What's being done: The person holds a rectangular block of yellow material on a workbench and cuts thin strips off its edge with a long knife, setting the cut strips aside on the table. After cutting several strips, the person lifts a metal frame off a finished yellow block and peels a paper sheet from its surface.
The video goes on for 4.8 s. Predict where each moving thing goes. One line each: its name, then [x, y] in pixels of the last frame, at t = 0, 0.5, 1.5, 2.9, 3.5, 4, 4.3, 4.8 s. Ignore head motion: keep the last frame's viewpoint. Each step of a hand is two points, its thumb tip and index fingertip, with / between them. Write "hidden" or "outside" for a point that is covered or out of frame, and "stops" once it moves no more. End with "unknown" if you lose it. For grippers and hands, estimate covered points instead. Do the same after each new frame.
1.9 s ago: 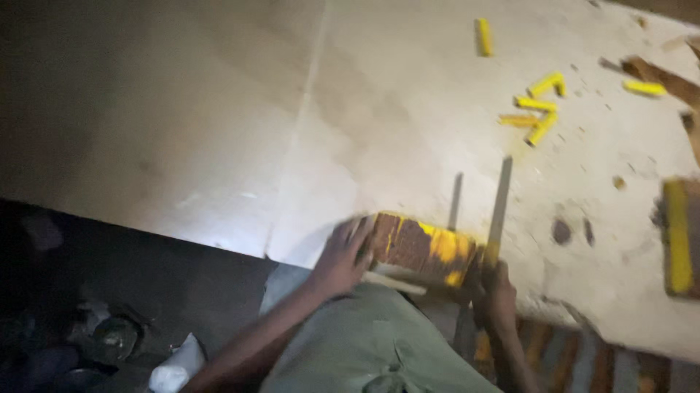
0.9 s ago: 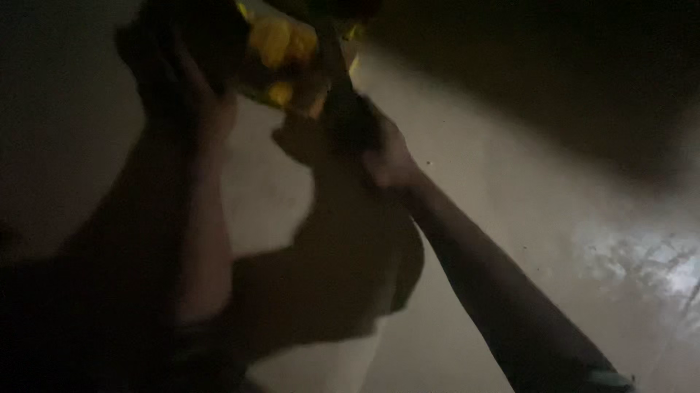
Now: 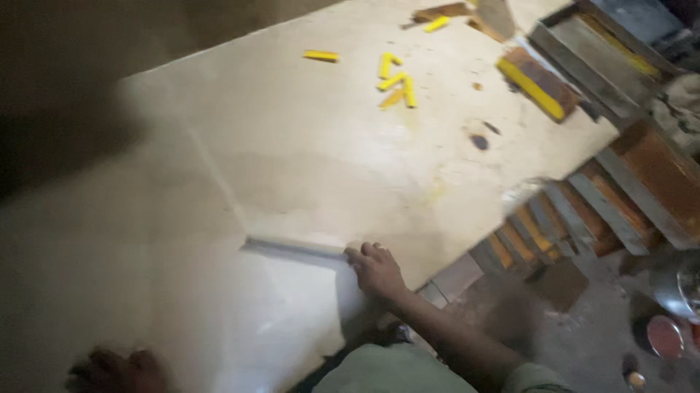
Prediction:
long knife: [304, 250] [434, 175] [409, 162] [527, 165] [562, 132] [513, 86] [487, 114] [437, 190]
yellow block with dark brown crust: [537, 84] [537, 84] [537, 84] [537, 84] [518, 93] [471, 129] [392, 197] [384, 218]
round dark crust scrap: [479, 142] [479, 142] [439, 111] [391, 12] [391, 12] [391, 12] [391, 12] hidden
left hand: [129, 332]/[78, 342] [287, 293]/[244, 285] [335, 230]/[304, 227] [508, 214]/[507, 191] [542, 121]/[534, 115] [478, 149]/[459, 116] [390, 200]/[369, 167] [399, 248]/[366, 231]
right hand: [353, 262]/[347, 251] [463, 201]/[462, 187] [450, 138]/[435, 132] [536, 202]/[534, 208] [562, 176]/[558, 174] [530, 129]/[524, 127] [518, 154]/[509, 153] [476, 231]/[470, 219]

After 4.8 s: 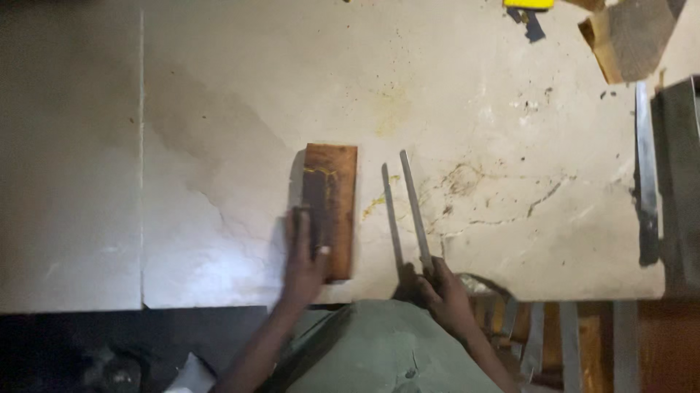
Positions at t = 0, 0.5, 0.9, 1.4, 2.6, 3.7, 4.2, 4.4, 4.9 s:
long knife: [417, 213] [366, 149] [364, 143] [366, 183] [397, 214] [417, 177] [328, 120] [333, 133] [325, 130]
yellow block with dark brown crust: [328, 211] [343, 209] [343, 209] [343, 209] [332, 173] [326, 185] stops
long yellow strip: hidden hidden hidden hidden [383, 194] [581, 34] stops
left hand: [325, 248]/[301, 213] [361, 170]/[361, 131] [362, 172]/[360, 135] [357, 219]/[356, 181] [331, 241]/[343, 232] [345, 225]/[338, 189] [344, 191]/[326, 158] [343, 196]/[325, 162] [345, 201]/[326, 166]
right hand: [421, 280]/[427, 263] [357, 206]/[377, 197] [357, 200]/[373, 193] [361, 236]/[375, 226] [388, 278]/[400, 256] [423, 233]/[428, 224] [367, 165]/[359, 136] [374, 183]/[364, 153] [362, 180]/[354, 150]

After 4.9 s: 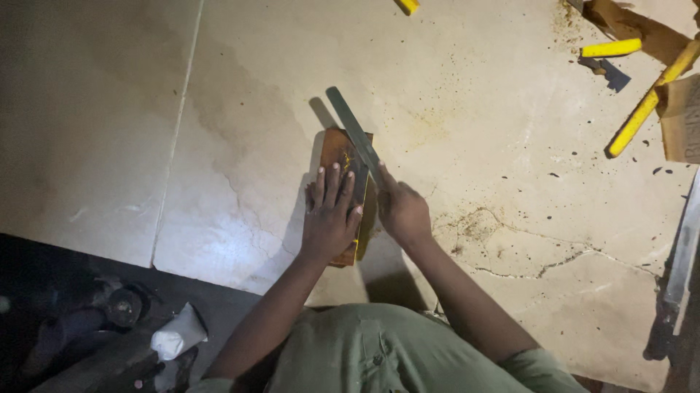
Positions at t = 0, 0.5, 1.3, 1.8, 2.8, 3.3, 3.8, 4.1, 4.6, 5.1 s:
long knife: [358, 136] [352, 157] [363, 175] [362, 221] [375, 145] [375, 237] [450, 232] [430, 254] [398, 260] [395, 293]
yellow block with dark brown crust: [345, 198] [345, 198] [345, 198] [345, 198] [345, 198] [342, 200] [339, 240] [335, 259] [319, 267] [319, 267]
left hand: [360, 209]/[350, 172] [360, 209]/[352, 174] [363, 193]/[358, 158] [360, 186]/[354, 151] [369, 217]/[368, 179] [367, 196]/[362, 155] [331, 177]/[317, 152] [348, 251]/[330, 211] [376, 292]/[390, 232] [392, 267]/[396, 230]
right hand: [383, 193]/[382, 162] [383, 216]/[381, 186] [385, 218]/[381, 188] [383, 249]/[375, 221] [395, 205]/[396, 176] [389, 283]/[395, 255] [440, 286]/[447, 284] [418, 315]/[434, 303] [378, 337]/[397, 313] [378, 376]/[394, 348]

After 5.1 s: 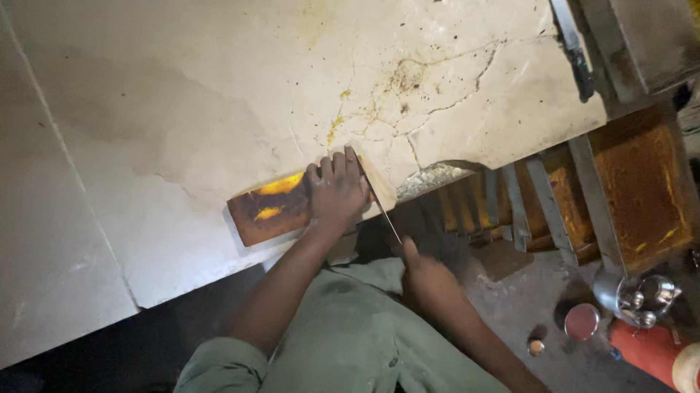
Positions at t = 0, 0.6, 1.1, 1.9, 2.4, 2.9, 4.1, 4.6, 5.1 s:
long knife: [380, 203] [404, 208] [339, 134] [348, 152] [344, 142] [358, 184] [369, 209] [342, 171] [328, 141]
left hand: [363, 180]/[346, 145] [365, 192]/[367, 176] [350, 171]/[336, 140] [353, 176]/[335, 148] [350, 174]/[332, 146] [352, 179]/[337, 154] [346, 183]/[327, 151] [340, 182]/[321, 149] [338, 181]/[317, 150]
right hand: [410, 276]/[408, 247] [409, 270]/[416, 257] [365, 195]/[368, 179] [380, 221]/[381, 190] [373, 215]/[375, 185] [387, 257]/[387, 221] [401, 289]/[400, 244] [371, 255]/[372, 211] [356, 222]/[359, 189]

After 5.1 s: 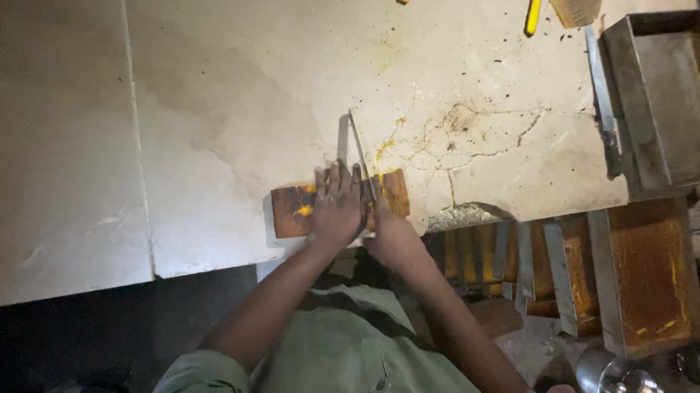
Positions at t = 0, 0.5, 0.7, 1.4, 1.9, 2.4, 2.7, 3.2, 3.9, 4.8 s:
long knife: [363, 162] [364, 178] [360, 168] [365, 204] [346, 155] [352, 177] [364, 223] [341, 159] [343, 179] [354, 229]
left hand: [367, 200]/[354, 167] [365, 200]/[352, 165] [361, 199]/[349, 165] [357, 201]/[346, 169] [353, 199]/[339, 167] [351, 198]/[339, 166] [350, 203]/[338, 173] [345, 197]/[333, 165] [339, 198]/[328, 168] [335, 199]/[323, 168]
right hand: [372, 245]/[382, 214] [374, 258]/[385, 227] [366, 253]/[380, 217] [371, 291]/[387, 245] [357, 243]/[366, 214] [360, 254]/[371, 229] [374, 302]/[383, 272] [350, 241]/[361, 213] [352, 263]/[359, 233] [364, 320]/[375, 276]

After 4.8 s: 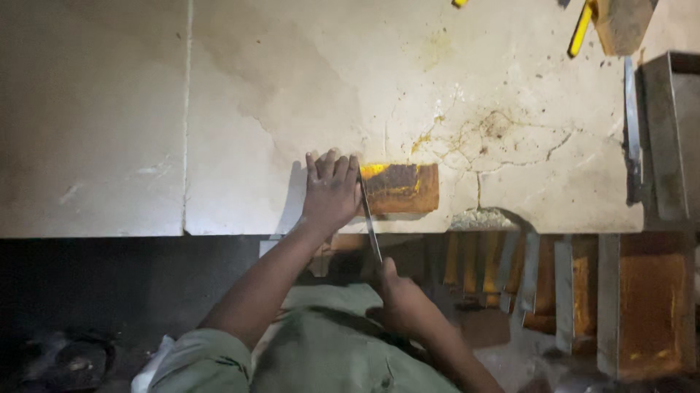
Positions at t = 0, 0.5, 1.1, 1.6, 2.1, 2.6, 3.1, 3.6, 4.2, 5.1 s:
long knife: [370, 221] [364, 164] [357, 150] [359, 170] [359, 207] [366, 223] [344, 157] [343, 149] [342, 158] [330, 149]
left hand: [358, 188]/[352, 156] [360, 192]/[353, 157] [356, 191]/[348, 157] [353, 190]/[347, 156] [352, 193]/[344, 158] [350, 192]/[342, 157] [342, 188]/[334, 151] [338, 186]/[334, 149] [335, 187]/[331, 149] [326, 184]/[321, 150]
right hand: [368, 311]/[384, 270] [361, 245]/[382, 208] [355, 237]/[369, 206] [358, 249]/[373, 219] [362, 281]/[371, 249] [359, 314]/[376, 274] [346, 237]/[356, 209] [339, 231]/[353, 205] [337, 240]/[355, 211] [321, 229]/[339, 195]

